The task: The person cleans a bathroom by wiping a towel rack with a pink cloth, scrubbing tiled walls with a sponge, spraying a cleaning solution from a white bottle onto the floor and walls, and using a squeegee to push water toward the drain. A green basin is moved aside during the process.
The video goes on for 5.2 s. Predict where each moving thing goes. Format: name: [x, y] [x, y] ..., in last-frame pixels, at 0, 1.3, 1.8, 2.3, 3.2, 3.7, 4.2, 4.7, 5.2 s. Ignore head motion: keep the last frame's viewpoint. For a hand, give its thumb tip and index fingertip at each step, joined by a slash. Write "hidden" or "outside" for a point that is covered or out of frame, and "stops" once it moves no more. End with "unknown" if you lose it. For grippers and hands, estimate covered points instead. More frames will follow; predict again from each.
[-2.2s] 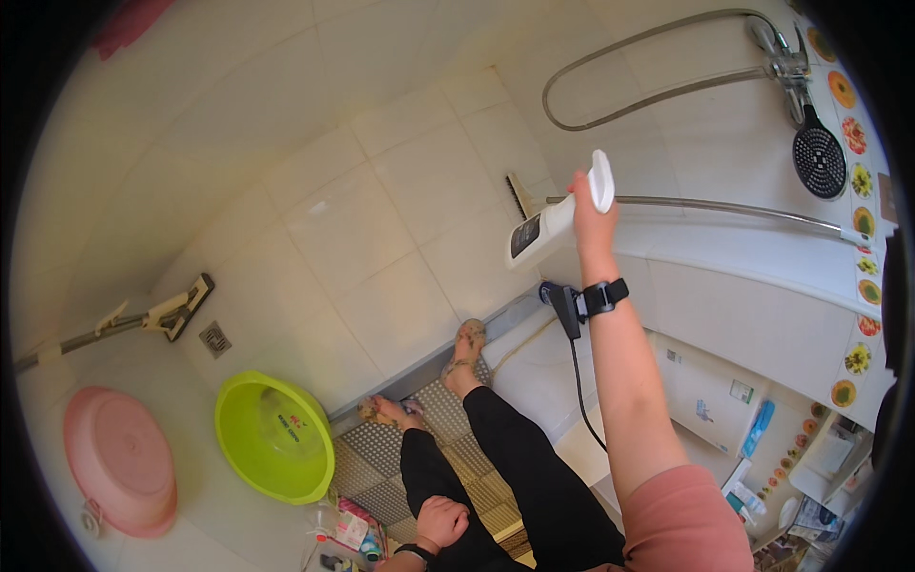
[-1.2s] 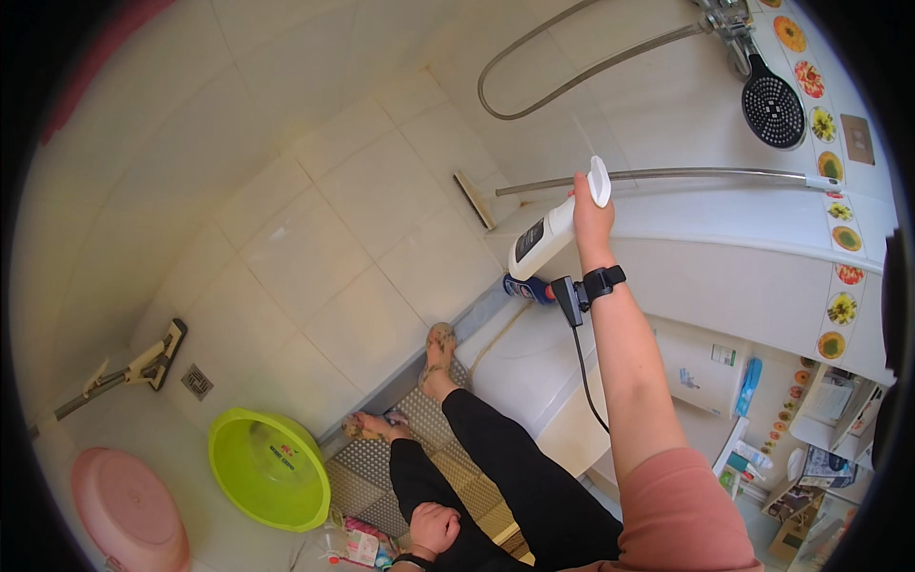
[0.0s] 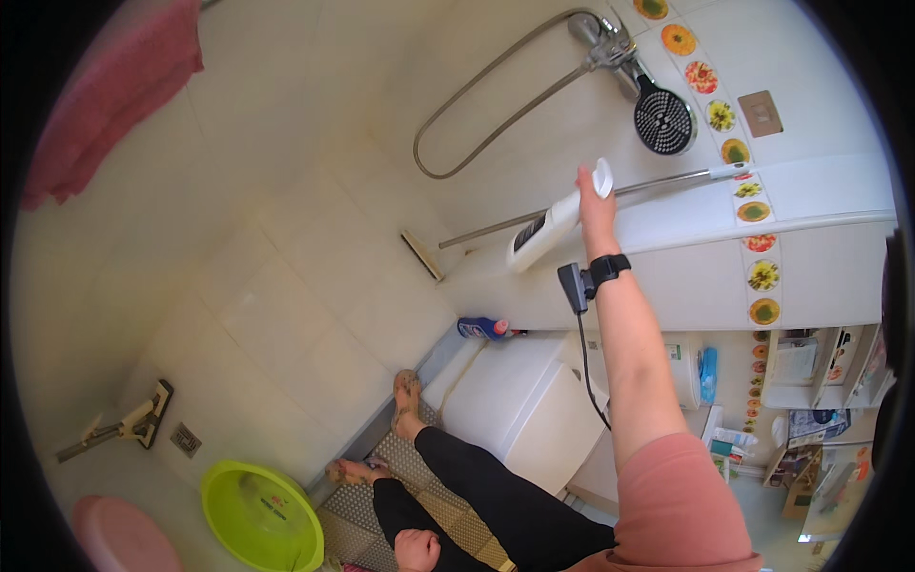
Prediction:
white spray bottle: [555, 225] [520, 38] outside outside outside [390, 237] [523, 298] [547, 276] [602, 279]
left hand: [436, 540]/[435, 541] [93, 157]/[89, 131] [111, 151]/[98, 136] [115, 147]/[103, 133] [115, 144]/[102, 129] [103, 136]/[95, 116] [103, 125]/[96, 105] [107, 120]/[98, 106] [108, 116]/[99, 100]
right hand: [581, 169]/[580, 180] outside/[518, 7] outside outside outside [381, 195]/[391, 211] [540, 252]/[554, 268] [572, 239]/[582, 254] [638, 248]/[634, 263]

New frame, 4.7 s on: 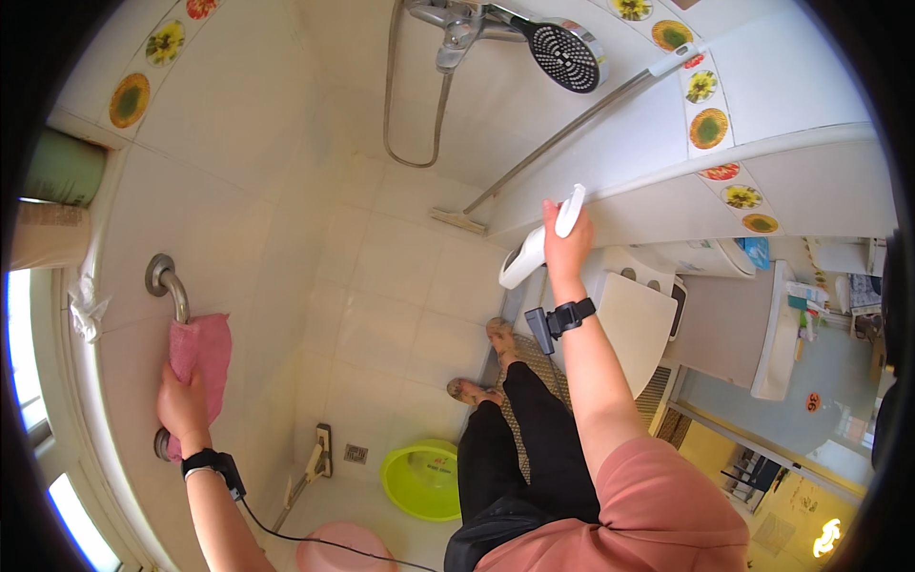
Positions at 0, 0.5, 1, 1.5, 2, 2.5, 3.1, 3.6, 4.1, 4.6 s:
white spray bottle: [535, 249] [568, 252] [584, 225] [543, 258] [490, 309] [487, 324] [464, 311] [249, 238] hidden [44, 391]
left hand: [189, 370]/[173, 368] [187, 367]/[171, 366] [187, 367]/[172, 367] [188, 369]/[172, 368] [187, 370]/[170, 370] [187, 370]/[171, 372] [208, 364]/[189, 370] [219, 342]/[206, 356] [216, 344]/[211, 346] [222, 349]/[212, 351]
right hand: [543, 205]/[560, 210] [594, 208]/[599, 217] [604, 162]/[618, 177] [555, 199]/[562, 213] [488, 262]/[501, 272] [480, 275]/[496, 284] [441, 282]/[457, 265] [193, 257]/[200, 167] unknown

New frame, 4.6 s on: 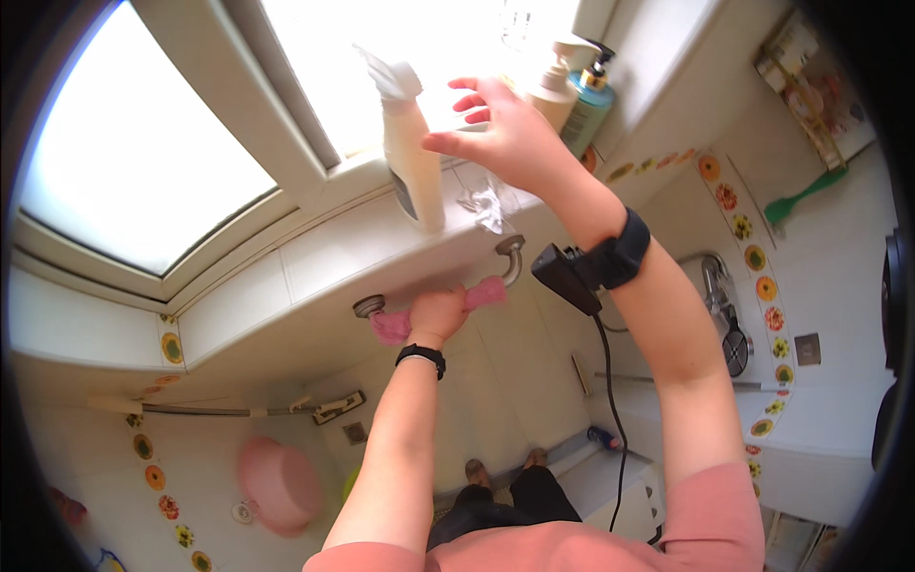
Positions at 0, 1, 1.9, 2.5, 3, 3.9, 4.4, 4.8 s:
long-handled floor brush with squeegee: [646, 380] [678, 381] [683, 384] [631, 438] [593, 389] [599, 388] [588, 411] [596, 405]
left hand: [463, 308]/[454, 300] [428, 299]/[418, 285] [427, 296]/[418, 286] [442, 296]/[431, 285] stops
right hand: [434, 147]/[462, 94] [709, 388]/[712, 380] [749, 390]/[757, 384] [671, 512]/[679, 496] [580, 461]/[586, 457] [601, 482]/[607, 463] [601, 500]/[605, 479] [600, 495]/[608, 480]

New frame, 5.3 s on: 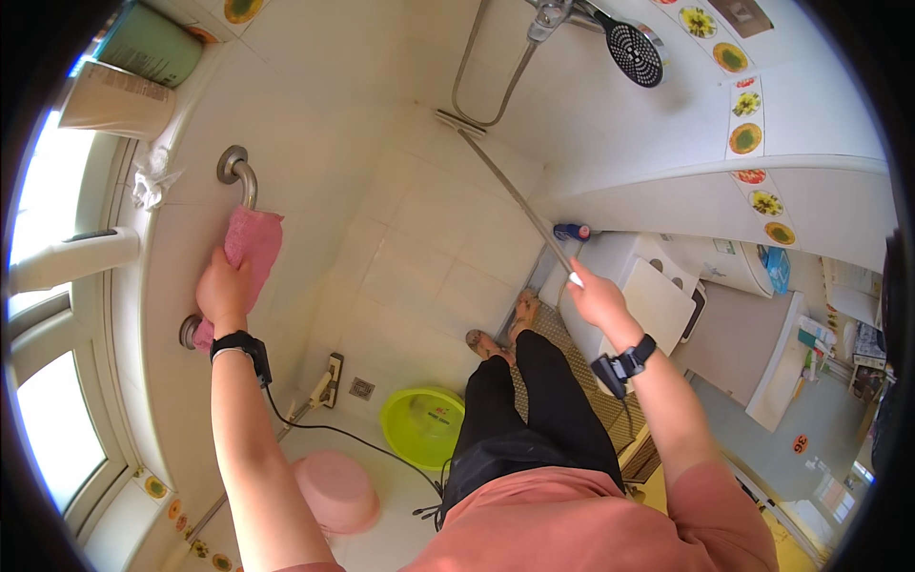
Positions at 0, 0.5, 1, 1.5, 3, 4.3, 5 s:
long-handled floor brush with squeegee: [518, 199] [529, 190] [507, 169] [511, 178] [500, 230] [470, 273] [470, 237]
right hand: [570, 285]/[572, 258] [593, 267]/[593, 249] [588, 249]/[590, 237] [579, 257]/[580, 246] [580, 316]/[578, 298] [560, 369]/[557, 342] [604, 267]/[583, 247]

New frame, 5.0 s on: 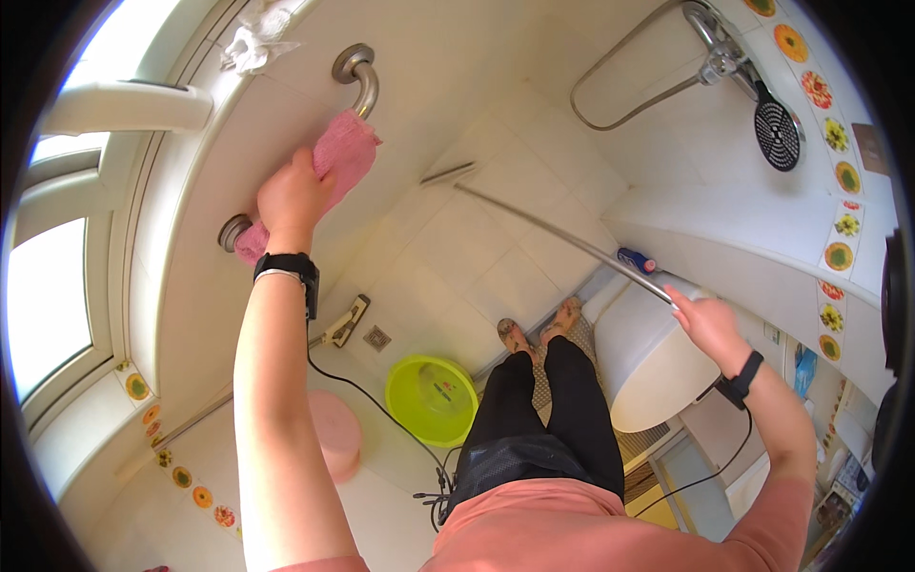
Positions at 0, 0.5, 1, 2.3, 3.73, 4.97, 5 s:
long-handled floor brush with squeegee: [562, 233] [528, 217] [468, 242] [556, 182] [606, 188] [535, 254] [537, 257]
right hand: [676, 312]/[665, 286] [658, 250]/[647, 231] [580, 237]/[569, 224] [684, 207]/[679, 192] [704, 260]/[706, 242] [658, 342]/[658, 319] [656, 343]/[655, 320]

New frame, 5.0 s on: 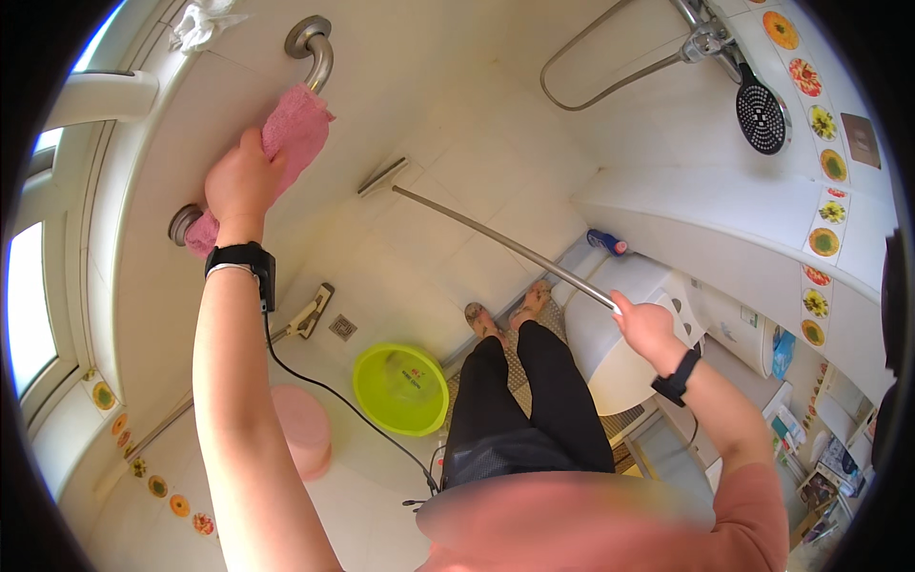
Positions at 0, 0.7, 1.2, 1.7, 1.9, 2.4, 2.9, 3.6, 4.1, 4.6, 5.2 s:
long-handled floor brush with squeegee: [503, 239] [555, 273] [496, 268] [476, 272] [564, 263] [616, 270] [609, 283] [602, 232] [606, 222] [576, 178] [571, 188]
right hand: [631, 326]/[630, 303] [675, 352]/[675, 329] [634, 317]/[625, 300] [612, 308]/[610, 295] [678, 347]/[684, 331] [648, 395]/[656, 395] [638, 403]/[648, 402] [631, 356]/[638, 358] [634, 340]/[641, 345] [609, 286]/[612, 297] [607, 326]/[599, 337]

